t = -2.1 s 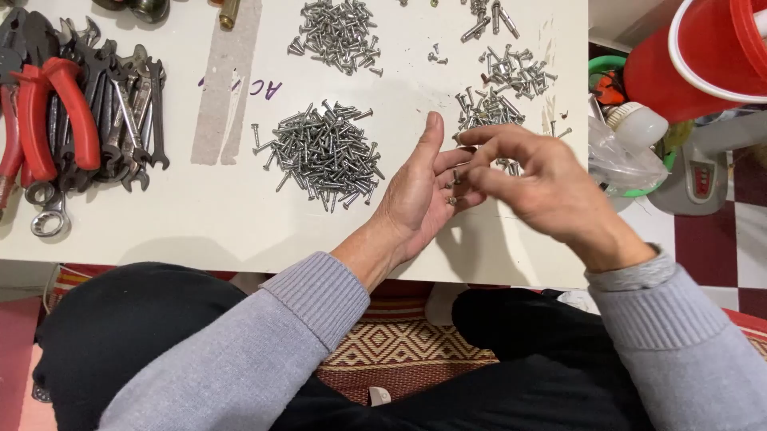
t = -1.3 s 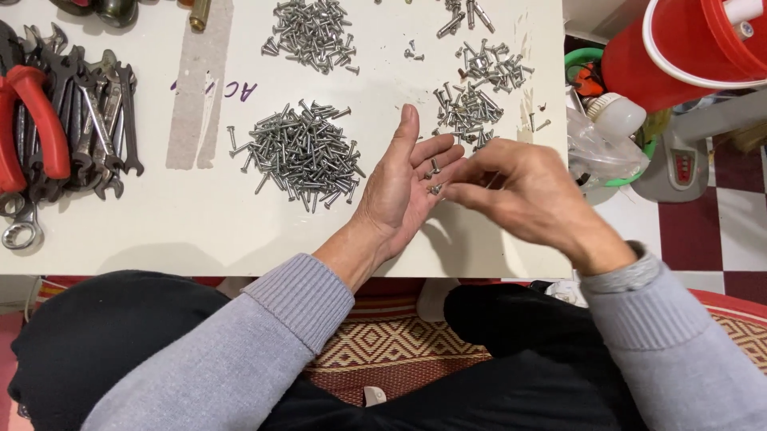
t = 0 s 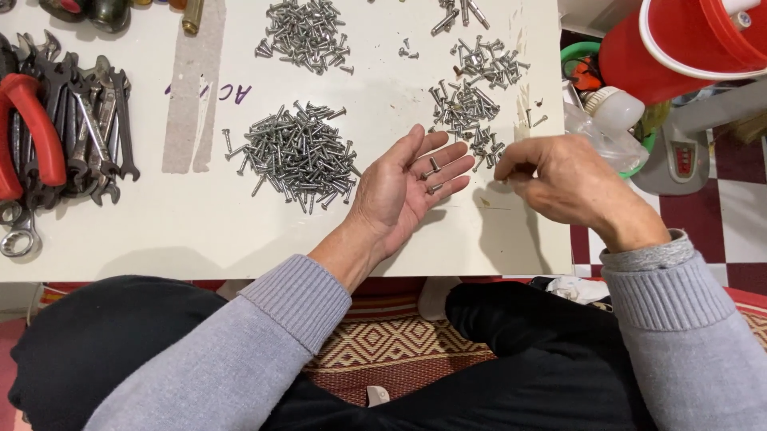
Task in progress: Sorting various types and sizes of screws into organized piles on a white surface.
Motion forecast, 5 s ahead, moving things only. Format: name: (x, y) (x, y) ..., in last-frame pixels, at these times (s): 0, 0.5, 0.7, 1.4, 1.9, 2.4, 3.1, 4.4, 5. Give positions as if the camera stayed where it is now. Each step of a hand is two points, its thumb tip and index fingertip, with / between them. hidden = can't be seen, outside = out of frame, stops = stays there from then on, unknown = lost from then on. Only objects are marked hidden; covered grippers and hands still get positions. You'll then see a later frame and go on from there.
small silver screw: (434, 188) (434, 191) (434, 193) hidden hidden (442, 167) (444, 160) hidden hidden
left hand: (414, 131)/(444, 134) (409, 126)/(448, 139) (412, 133)/(446, 142) (430, 162)/(446, 145) (429, 169)/(440, 148) (433, 175)/(440, 157) (442, 171)/(448, 145) (443, 186)/(454, 179) (443, 126)/(453, 130)
right hand: (520, 182)/(501, 183) (449, 200)/(432, 167) (446, 201)/(433, 168) (442, 165)/(445, 166) (446, 159)/(447, 165) (446, 171)/(455, 177) (446, 166)/(457, 171) outside outside

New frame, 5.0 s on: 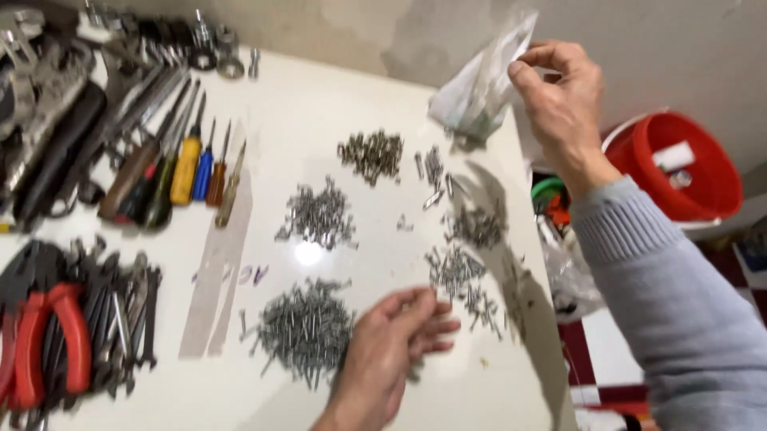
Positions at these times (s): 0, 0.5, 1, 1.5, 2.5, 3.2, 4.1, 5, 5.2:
left hand: (425, 300)/(435, 293) (406, 290)/(431, 278) (395, 291)/(413, 275) (396, 299)/(404, 295) (388, 293)/(387, 282) (422, 306)/(416, 304) (425, 322)/(424, 305) (419, 311)/(411, 304) (419, 313)/(408, 302)
right hand: (518, 68)/(517, 68) (426, 326)/(415, 298) (430, 285)/(426, 278) (373, 236)/(369, 235) (439, 301)/(432, 289) (432, 316)/(435, 317) (495, 295)/(490, 281) (437, 314)/(423, 304) (431, 316)/(420, 311)

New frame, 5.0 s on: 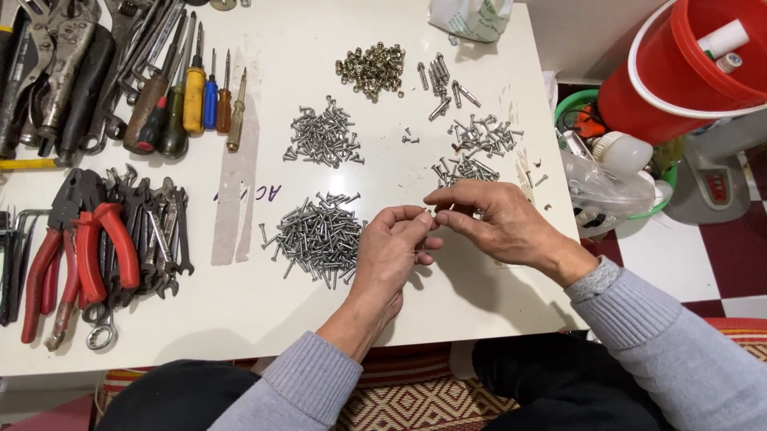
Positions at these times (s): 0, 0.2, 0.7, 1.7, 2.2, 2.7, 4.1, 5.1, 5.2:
left hand: (425, 216)/(420, 214) (426, 218)/(417, 213) (436, 214)/(441, 211) (440, 232)/(449, 233) (441, 200)/(442, 204) (444, 204)/(441, 194) (436, 197)/(440, 180) stops
right hand: (442, 215)/(427, 206) (437, 218)/(425, 213) (487, 139)/(478, 142) outside (503, 226)/(502, 194) (500, 226)/(498, 206) (476, 189)/(470, 182) (454, 217)/(470, 174) (451, 213)/(467, 175)

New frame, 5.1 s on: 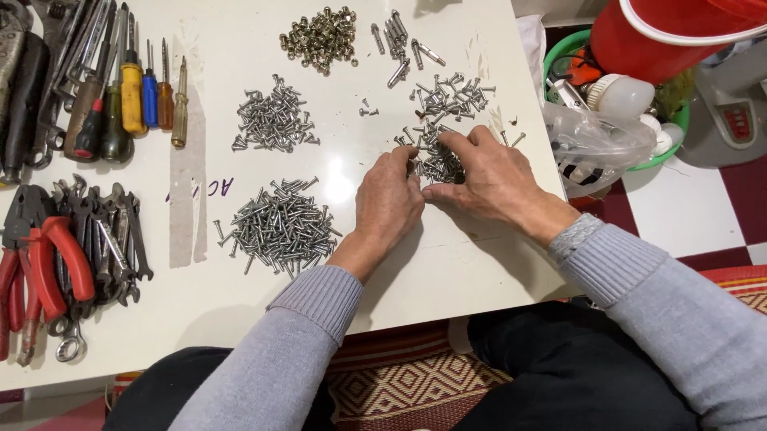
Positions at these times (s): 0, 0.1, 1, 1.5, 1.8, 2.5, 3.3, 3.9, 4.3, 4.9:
handful of silver screws: hidden hidden (452, 157) (437, 168) (432, 178) (399, 191) (400, 211) (404, 215) stops
left hand: (410, 178)/(411, 154) (407, 176)/(411, 152) (410, 169)/(414, 155) (403, 134)/(449, 142) (402, 136)/(446, 138) (402, 165)/(404, 148) (403, 172)/(409, 175) (412, 178)/(417, 184) (413, 180)/(422, 185) (412, 182)/(423, 186)
right hand: (428, 189)/(443, 140) (426, 184)/(440, 141) (458, 171)/(450, 152) (443, 180)/(434, 156) (456, 166)/(438, 145) (525, 265)/(525, 247) (480, 159)/(467, 150) (463, 149)/(450, 145) (460, 145)/(450, 142) (459, 139)/(462, 140)

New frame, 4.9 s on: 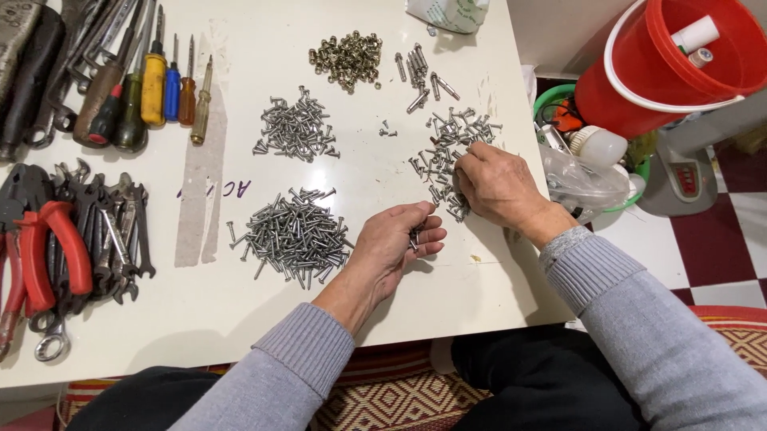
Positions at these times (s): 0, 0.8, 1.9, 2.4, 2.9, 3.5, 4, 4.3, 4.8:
handful of silver screws: (413, 238) (414, 238) (428, 250) (424, 239) (422, 213) (421, 210) (422, 213) (425, 215) (426, 227)
small pale scrap: hidden (494, 141) outside hidden hidden hidden hidden hidden hidden
left hand: (423, 205)/(428, 210) (422, 203)/(428, 211) (431, 224)/(446, 224) (426, 205)/(449, 218) (399, 173)/(439, 178) (383, 167)/(437, 174) (372, 162)/(441, 175) (375, 163)/(442, 179) (384, 167)/(461, 193)
right hand: (462, 170)/(465, 172) (507, 139)/(498, 127) outside outside (455, 244)/(451, 214) (435, 240)/(435, 222) (447, 234)/(443, 225) (462, 215)/(445, 189) (451, 217)/(429, 202)

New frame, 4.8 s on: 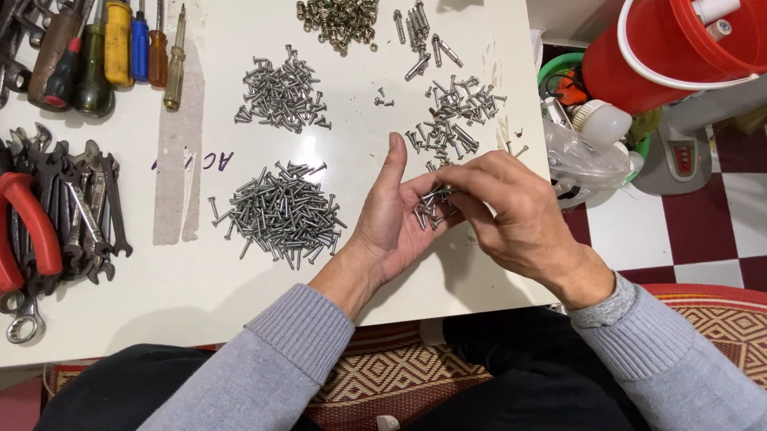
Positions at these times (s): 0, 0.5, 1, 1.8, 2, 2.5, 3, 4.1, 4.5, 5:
handful of silver screws: (431, 206) (437, 218) (456, 223) (447, 240) (452, 241) (450, 238) (444, 242) (439, 233) (443, 236) (436, 242)
long silver screw: hidden hidden (459, 198) (396, 152) (341, 164) (330, 171) (345, 168) (353, 192) stops
left hand: (388, 137)/(471, 170) (408, 144)/(479, 192) (424, 147)/(489, 193) (407, 175)/(468, 206) (427, 185)/(471, 210) (429, 187)/(463, 211) (418, 179)/(467, 212) (398, 169)/(461, 199) (405, 168)/(477, 204) (407, 168)/(474, 209)
right hand: (459, 197)/(437, 179) (457, 207)/(443, 194) (480, 205)/(472, 199) (408, 156)/(414, 160) (354, 168)/(361, 171) (342, 166)/(346, 168) (353, 167)/(353, 165) (463, 251)/(466, 231) (470, 234)/(455, 214) (454, 248)/(442, 238)

